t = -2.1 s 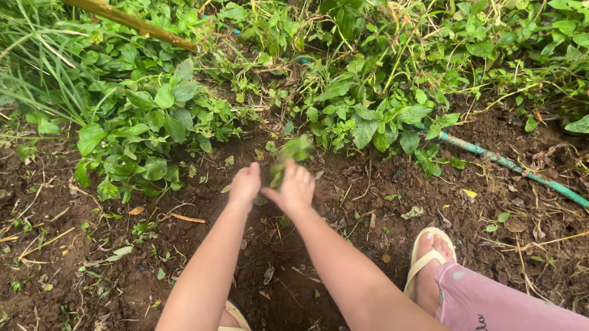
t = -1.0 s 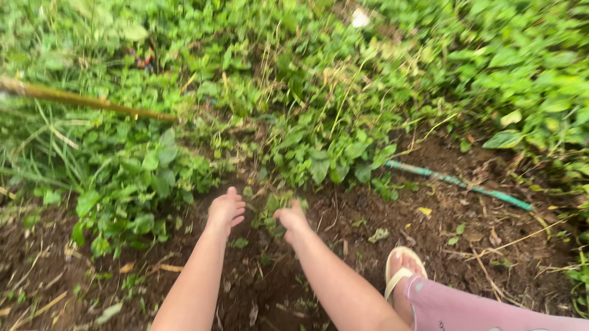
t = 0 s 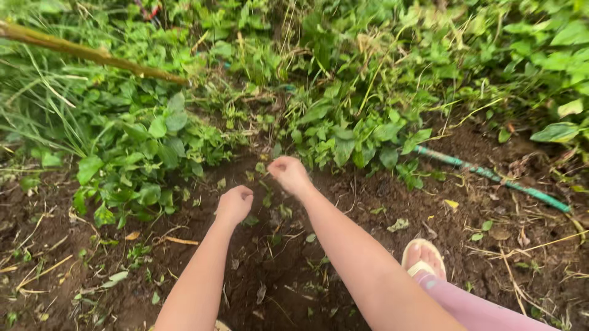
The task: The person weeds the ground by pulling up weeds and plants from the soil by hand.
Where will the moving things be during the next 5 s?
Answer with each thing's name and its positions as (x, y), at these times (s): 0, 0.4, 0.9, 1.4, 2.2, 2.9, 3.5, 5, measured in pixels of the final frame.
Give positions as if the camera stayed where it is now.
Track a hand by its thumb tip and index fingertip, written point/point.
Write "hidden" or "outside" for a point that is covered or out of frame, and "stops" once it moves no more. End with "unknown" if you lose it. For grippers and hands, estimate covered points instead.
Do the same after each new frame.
small weed sprigs: hidden hidden hidden hidden hidden hidden (269, 196) (301, 205)
left hand: (249, 196)/(249, 193) (251, 199)/(249, 195) (257, 199)/(254, 197) (255, 200)/(252, 199) (279, 228)/(270, 232) (276, 235)/(278, 236) (281, 213)/(280, 220) (297, 206)/(294, 207)
right hand: (268, 171)/(269, 168) (277, 204)/(274, 200) (278, 204)/(278, 203) (274, 198)/(271, 197) (281, 204)/(282, 201) (280, 228)/(279, 229) (284, 203)/(282, 205) (323, 201)/(323, 204)

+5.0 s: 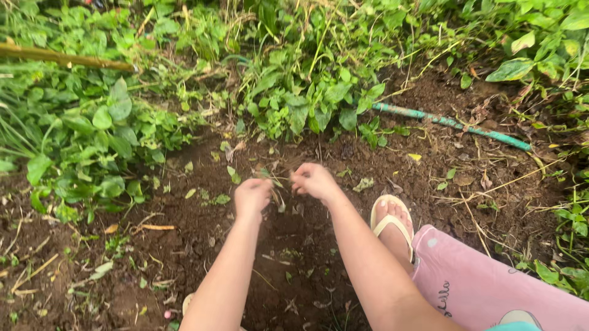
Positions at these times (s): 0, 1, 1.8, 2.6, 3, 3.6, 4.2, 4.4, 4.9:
small weed sprigs: (272, 181) (255, 187) hidden hidden hidden hidden hidden hidden hidden
green weed stalk: hidden hidden hidden hidden hidden hidden (274, 131) outside hidden
broad-leaved weed plant: (304, 101) (304, 101) (304, 101) (320, 91) (318, 102) (309, 94) stops
left hand: (270, 183)/(268, 184) (252, 159)/(245, 167) (208, 144)/(206, 139) (244, 142)/(252, 148) (247, 145)/(257, 153) (258, 137)/(268, 144) (232, 150)/(238, 165) (230, 128)/(242, 145) (242, 130)/(250, 140)
right hand: (293, 175)/(295, 178) (259, 186)/(262, 190) (234, 101)/(242, 110) (309, 126)/(305, 109) (298, 124)/(309, 114) (291, 120)/(300, 120) (272, 139)/(281, 145) (246, 16)/(265, 41) (276, 137)/(278, 135)

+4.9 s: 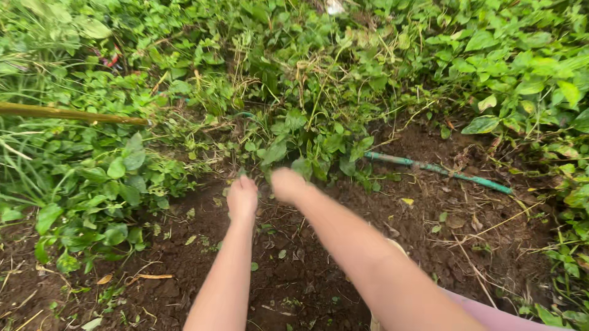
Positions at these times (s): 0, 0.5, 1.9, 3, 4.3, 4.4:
bunch of long thin weed stems: hidden hidden (239, 181) (205, 201) (232, 224) (232, 224)
left hand: (245, 175)/(252, 184) (264, 188)/(272, 199) (238, 188)/(239, 186) (190, 209)/(195, 207) (221, 204)/(225, 201) (222, 204)/(225, 201)
right hand: (276, 181)/(278, 179) (290, 191)/(293, 197) (262, 179)/(262, 178) (207, 213)/(213, 196) (268, 183)/(264, 185) (260, 169)/(259, 171)

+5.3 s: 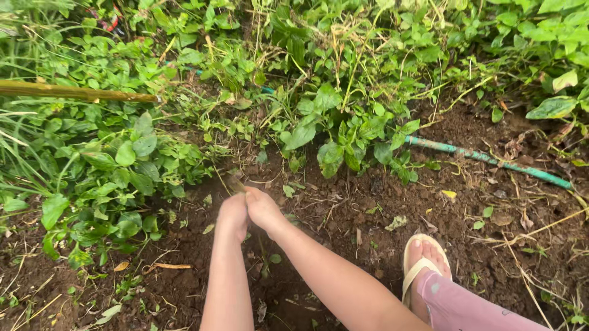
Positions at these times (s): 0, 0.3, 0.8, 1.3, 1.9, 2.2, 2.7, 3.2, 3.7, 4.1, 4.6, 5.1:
bunch of long thin weed stems: (241, 191) (260, 207) outside hidden hidden hidden hidden hidden hidden hidden hidden hidden
stringy weed with roots: hidden hidden hidden hidden (224, 167) (227, 167) (243, 146) (230, 149) (228, 147) (237, 146) (238, 133) hidden
left hand: (242, 194)/(250, 196) (243, 198)/(244, 194) (212, 152)/(204, 145) (195, 168)/(190, 158) (204, 172)/(197, 163) (204, 173)/(199, 166) (201, 168)/(199, 166) (211, 140)/(209, 140) (228, 161)/(227, 168) (237, 173)/(236, 176) (196, 173)/(193, 185) (223, 163)/(223, 153)
right hand: (248, 190)/(244, 189) (243, 184)/(241, 187) (206, 51)/(217, 36) (220, 160)/(225, 161) (221, 173)/(228, 176) (224, 169)/(229, 175) (249, 155)/(258, 161) (229, 149)/(222, 149) (225, 156)/(218, 159) (235, 165)/(231, 167) (230, 131)/(228, 147) (233, 140)/(234, 143)

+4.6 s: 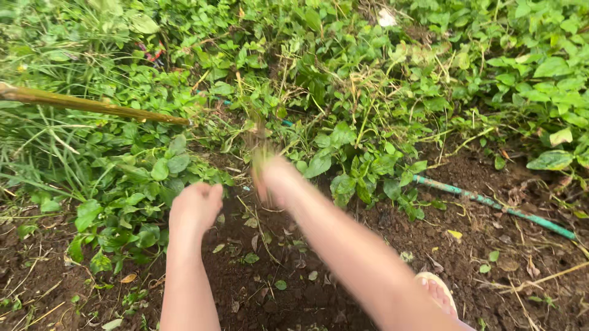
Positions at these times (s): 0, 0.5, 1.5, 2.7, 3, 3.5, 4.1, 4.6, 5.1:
small weed tuft with brown roots: hidden hidden hidden (299, 172) (295, 173) (284, 175) outside hidden hidden
left hand: (222, 189)/(216, 199) (240, 183)/(240, 174) (255, 175)/(248, 177) (271, 178)/(271, 181) (275, 176)/(275, 180) (258, 180)/(259, 186) (230, 130)/(231, 132) (276, 177)/(276, 179) (274, 177)/(275, 179)
right hand: (254, 155)/(250, 168) (250, 163)/(250, 165) (259, 110)/(264, 98) (305, 175)/(309, 173) (304, 178)/(306, 179) (287, 190)/(287, 196) (246, 27)/(292, 5) (310, 177)/(311, 172) (299, 174)/(300, 175)

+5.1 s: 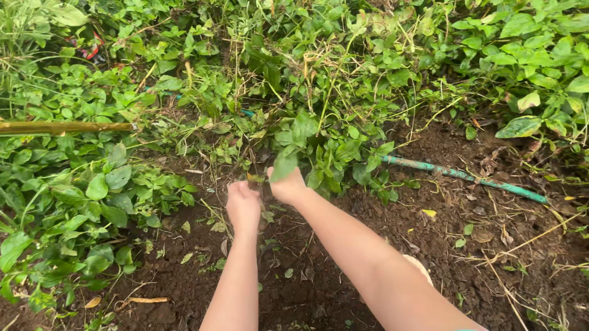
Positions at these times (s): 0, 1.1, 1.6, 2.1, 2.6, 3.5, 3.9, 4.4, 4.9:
broad-leaved weed plant: (311, 152) (321, 143) (344, 161) (348, 163) (344, 163) (340, 177) (344, 175) (354, 164) (355, 163)
left hand: (243, 183)/(246, 184) (264, 157)/(265, 160) (279, 162)/(276, 166) (281, 165)/(280, 171) (282, 163)/(279, 168) (284, 170)/(284, 175) (291, 169)/(290, 175) (287, 177)/(287, 184) (284, 179)/(287, 188)
right hand: (273, 175)/(276, 175) (284, 164)/(284, 156) (309, 167)/(312, 159) (313, 175)/(315, 166) (290, 152)/(299, 164) (312, 160)/(314, 164) (311, 162)/(317, 166) (302, 171)/(310, 153) (304, 159)/(315, 160)

